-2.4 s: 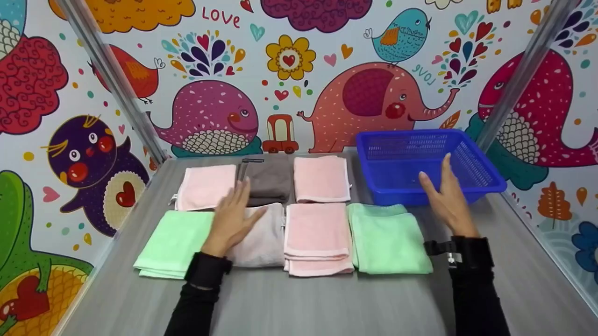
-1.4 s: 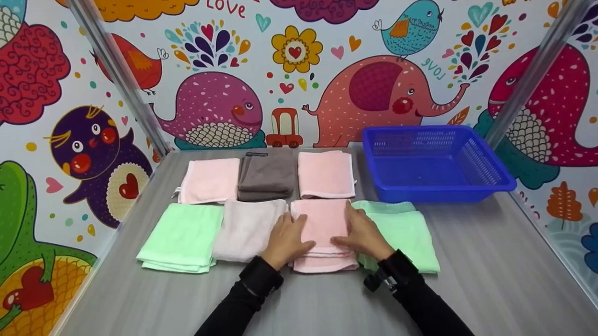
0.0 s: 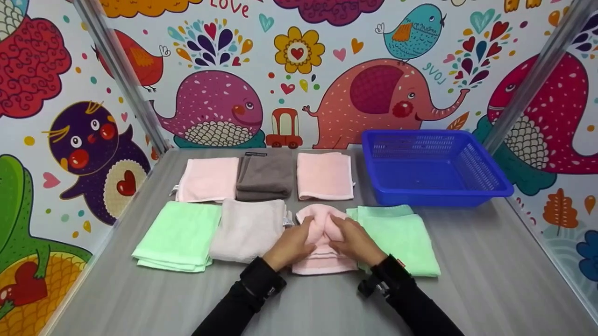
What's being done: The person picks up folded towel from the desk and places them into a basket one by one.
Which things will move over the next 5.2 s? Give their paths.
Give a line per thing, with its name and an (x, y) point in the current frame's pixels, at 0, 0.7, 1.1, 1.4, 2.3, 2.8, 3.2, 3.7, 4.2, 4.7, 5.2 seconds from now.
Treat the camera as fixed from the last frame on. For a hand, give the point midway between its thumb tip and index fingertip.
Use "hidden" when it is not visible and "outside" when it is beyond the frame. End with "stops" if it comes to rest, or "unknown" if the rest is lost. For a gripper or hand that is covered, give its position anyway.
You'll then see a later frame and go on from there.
pink folded towel: (323, 239) (327, 224) (328, 223) (330, 223) (383, 160) (406, 144) (409, 147) (403, 155) (399, 163) stops
left hand: (314, 236) (314, 220) (316, 219) (319, 218) (374, 167) (393, 154) (395, 163) (393, 175) (391, 179) (391, 187) (393, 185)
right hand: (332, 233) (334, 222) (333, 223) (336, 222) (390, 162) (413, 148) (415, 153) (409, 169) (406, 177) (409, 189) (409, 187)

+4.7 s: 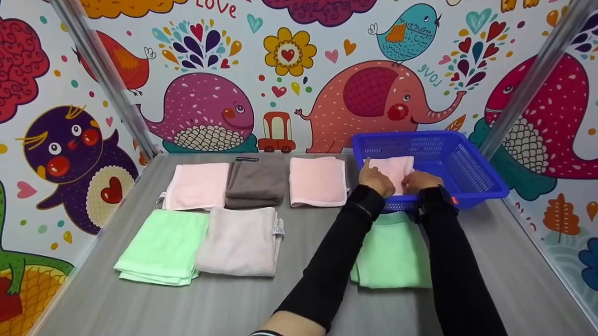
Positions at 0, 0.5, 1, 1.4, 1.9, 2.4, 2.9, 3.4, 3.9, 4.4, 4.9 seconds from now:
pale grey folded towel: (239, 242) (239, 242) (239, 242) (239, 242) (248, 242) (264, 243) (293, 244) (310, 246) stops
left hand: (386, 193) (388, 191) (366, 179) (252, 218) (242, 240) (263, 238) (292, 239) (309, 239) (289, 232) (292, 239) (296, 244)
right hand: (405, 195) (405, 193) (413, 175) (430, 198) (435, 200) (434, 200) (420, 200) (408, 186) (333, 220) (321, 243) (319, 243)

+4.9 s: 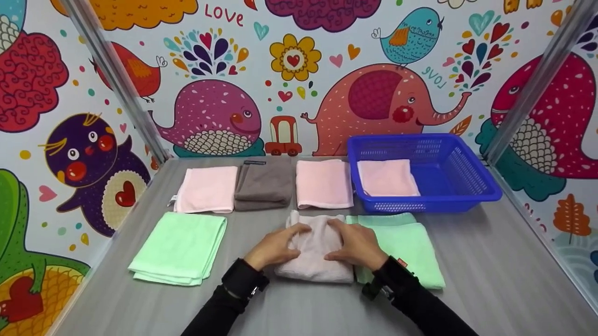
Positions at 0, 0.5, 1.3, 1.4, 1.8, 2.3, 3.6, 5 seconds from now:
pale grey folded towel: (315, 247) (315, 247) (318, 232) (316, 229) (313, 226) (317, 219) (392, 158) (392, 169)
left hand: (303, 245) (303, 250) (303, 233) (302, 228) (299, 229) (305, 222) (378, 170) (376, 177)
right hand: (326, 244) (323, 247) (329, 228) (329, 225) (327, 222) (330, 215) (411, 150) (406, 166)

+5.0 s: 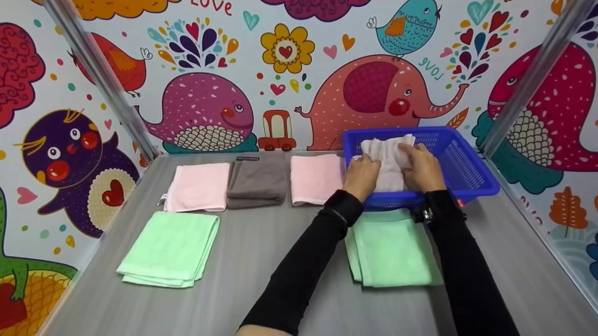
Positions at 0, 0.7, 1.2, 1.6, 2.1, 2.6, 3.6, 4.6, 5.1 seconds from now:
pale grey folded towel: (389, 164) (384, 171) (382, 173) (385, 172) (376, 174) stops
mint green folded towel: (170, 248) (170, 248) (170, 248) (170, 248) (170, 248) (179, 248) (284, 249) (294, 249) (295, 249)
left hand: (372, 173) (374, 176) (372, 182) (377, 174) (285, 178) (171, 238) (272, 246) (277, 247) (277, 248)
right hand: (403, 161) (393, 174) (393, 186) (394, 173) (396, 172) (400, 190) (399, 190) (365, 186) (319, 226)

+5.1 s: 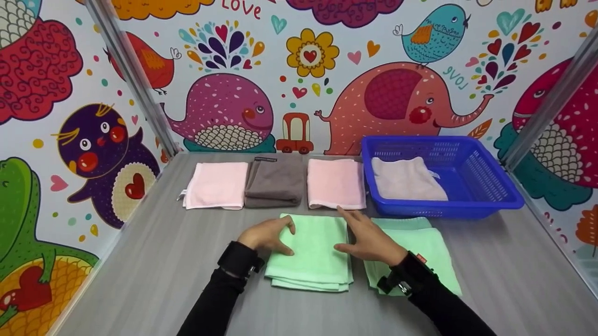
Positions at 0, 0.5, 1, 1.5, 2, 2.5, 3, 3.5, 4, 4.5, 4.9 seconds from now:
mint green folded towel: (311, 251) (311, 252) (310, 251) (313, 250) (318, 236) (323, 225) (348, 209) (380, 187) (395, 173) (404, 164) (403, 165)
left hand: (293, 249) (292, 249) (293, 249) (295, 248) (298, 233) (303, 223) (325, 208) (358, 189) (365, 181) (377, 173) (384, 178)
right hand: (336, 230) (329, 242) (325, 249) (328, 245) (333, 228) (340, 217) (363, 208) (397, 188) (415, 170) (426, 168) (426, 172)

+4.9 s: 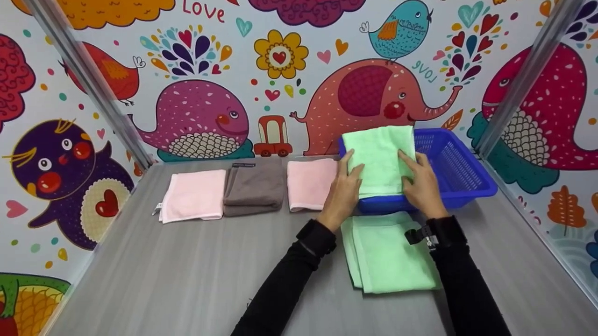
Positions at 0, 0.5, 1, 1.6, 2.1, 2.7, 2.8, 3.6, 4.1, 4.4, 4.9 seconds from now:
pink folded towel: (310, 184) (310, 184) (310, 184) (310, 184) (310, 184) (310, 184) (310, 184) (316, 181) (314, 201) (310, 229) (310, 263)
left hand: (361, 175) (376, 194) (375, 196) (379, 200) (338, 170) (232, 180) (220, 185) (324, 200) (319, 220) (316, 239) (314, 276)
right hand: (403, 166) (395, 173) (394, 180) (394, 184) (386, 190) (386, 192) (386, 192) (386, 192) (384, 192) (385, 192) (378, 189)

